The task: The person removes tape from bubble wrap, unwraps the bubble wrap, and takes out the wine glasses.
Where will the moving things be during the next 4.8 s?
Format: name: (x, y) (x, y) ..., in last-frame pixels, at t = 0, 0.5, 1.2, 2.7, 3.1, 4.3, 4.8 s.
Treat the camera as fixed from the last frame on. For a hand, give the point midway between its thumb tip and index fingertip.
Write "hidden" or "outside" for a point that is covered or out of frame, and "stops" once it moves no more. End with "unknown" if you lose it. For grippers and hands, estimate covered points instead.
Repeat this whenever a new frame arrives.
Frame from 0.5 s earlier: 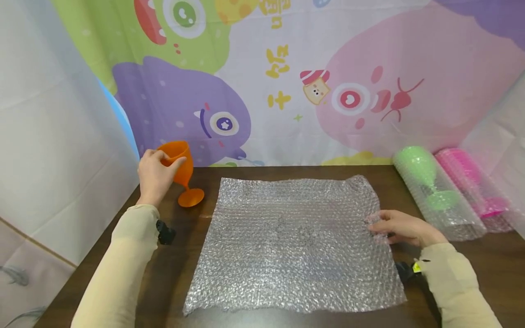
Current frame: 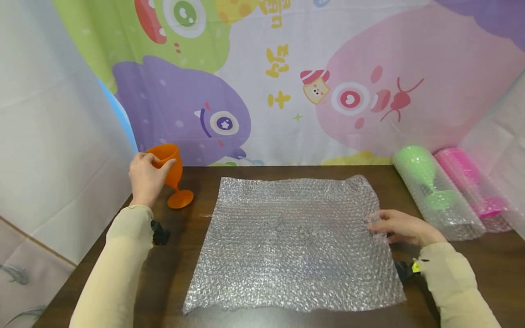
orange plastic wine glass: (171, 172) (162, 170) (163, 171) (157, 172) stops
clear bubble wrap sheet: (436, 192) (436, 192) (436, 192) (436, 192) (431, 191) (428, 192) (423, 194)
left hand: (171, 164) (164, 164) (161, 161) (244, 176) (263, 182) (276, 189) (287, 194)
right hand: (359, 221) (359, 221) (360, 220) (434, 182) (442, 185) (429, 193) (421, 202)

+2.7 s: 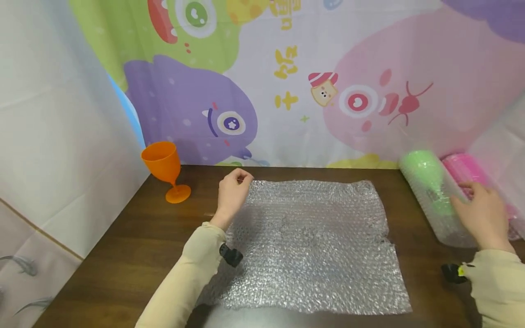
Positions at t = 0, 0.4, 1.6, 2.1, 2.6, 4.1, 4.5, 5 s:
green plastic wine glass: (432, 181) (431, 181) (430, 182) (424, 184) (411, 184) (340, 205) (334, 213) (331, 216)
clear bubble wrap sheet: (440, 197) (438, 197) (435, 198) (430, 200) (417, 203) (348, 234) (342, 244) (337, 246)
left hand: (249, 176) (268, 183) (280, 190) (291, 196) (300, 202) (313, 190) (316, 193) (315, 198)
right hand: (442, 188) (450, 191) (436, 198) (428, 207) (416, 207) (353, 236) (343, 240) (338, 245)

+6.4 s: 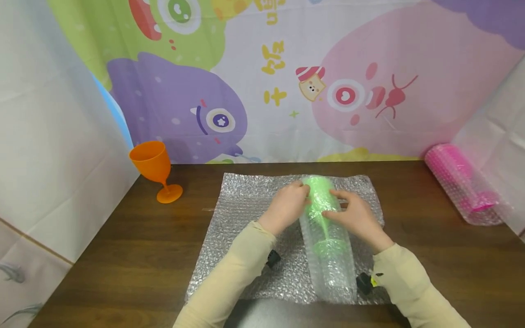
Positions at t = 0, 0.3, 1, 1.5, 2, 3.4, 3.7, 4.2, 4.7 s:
left hand: (304, 197) (302, 194) (302, 197) (296, 188) (303, 173) (304, 173) (302, 172) (297, 171) (292, 169)
right hand: (321, 198) (321, 199) (322, 199) (324, 198) (324, 197) (309, 179) (312, 179) (315, 178) (317, 176)

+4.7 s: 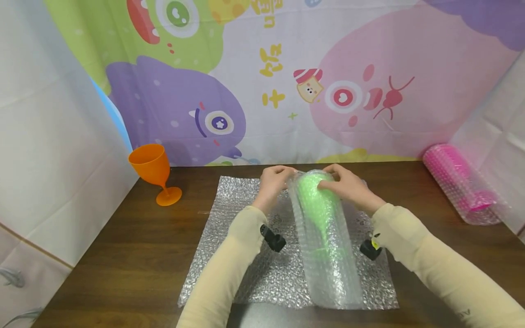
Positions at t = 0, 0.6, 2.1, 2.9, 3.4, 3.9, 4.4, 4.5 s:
clear bubble wrap sheet: (325, 239) (324, 240) (305, 237) (299, 236) (300, 235) (309, 235) (314, 236) (315, 236)
left hand: (291, 170) (287, 172) (261, 171) (251, 177) (251, 182) (251, 185) stops
right hand: (315, 178) (320, 181) (324, 184) (336, 189) (339, 192) (342, 177) (351, 180) (352, 181)

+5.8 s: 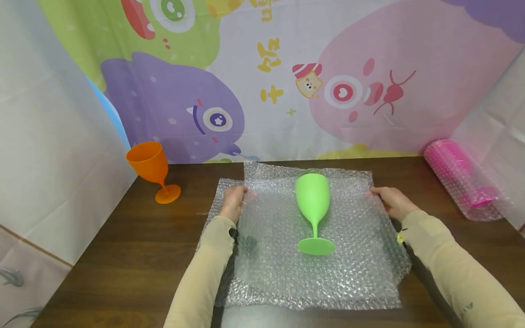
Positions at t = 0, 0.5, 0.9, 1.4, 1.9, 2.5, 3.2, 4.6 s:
green plastic wine glass: (313, 206) (313, 206) (313, 206) (313, 206) (313, 206) (313, 206) (314, 205) (301, 206)
left hand: (246, 189) (249, 186) (245, 176) (243, 167) (257, 152) (294, 173) (296, 181) (283, 183)
right hand: (360, 190) (359, 192) (364, 180) (369, 160) (357, 169) (364, 180) (362, 192) (361, 194)

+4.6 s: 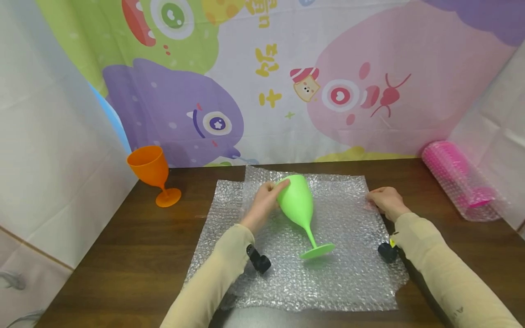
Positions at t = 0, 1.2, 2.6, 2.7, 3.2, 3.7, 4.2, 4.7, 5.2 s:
green plastic wine glass: (299, 208) (278, 192) (197, 168) (194, 169) (173, 175) (160, 184) (149, 191) (144, 194) (140, 194)
left hand: (281, 185) (265, 175) (190, 155) (187, 155) (168, 156) (155, 160) (146, 168) (144, 174) (145, 179)

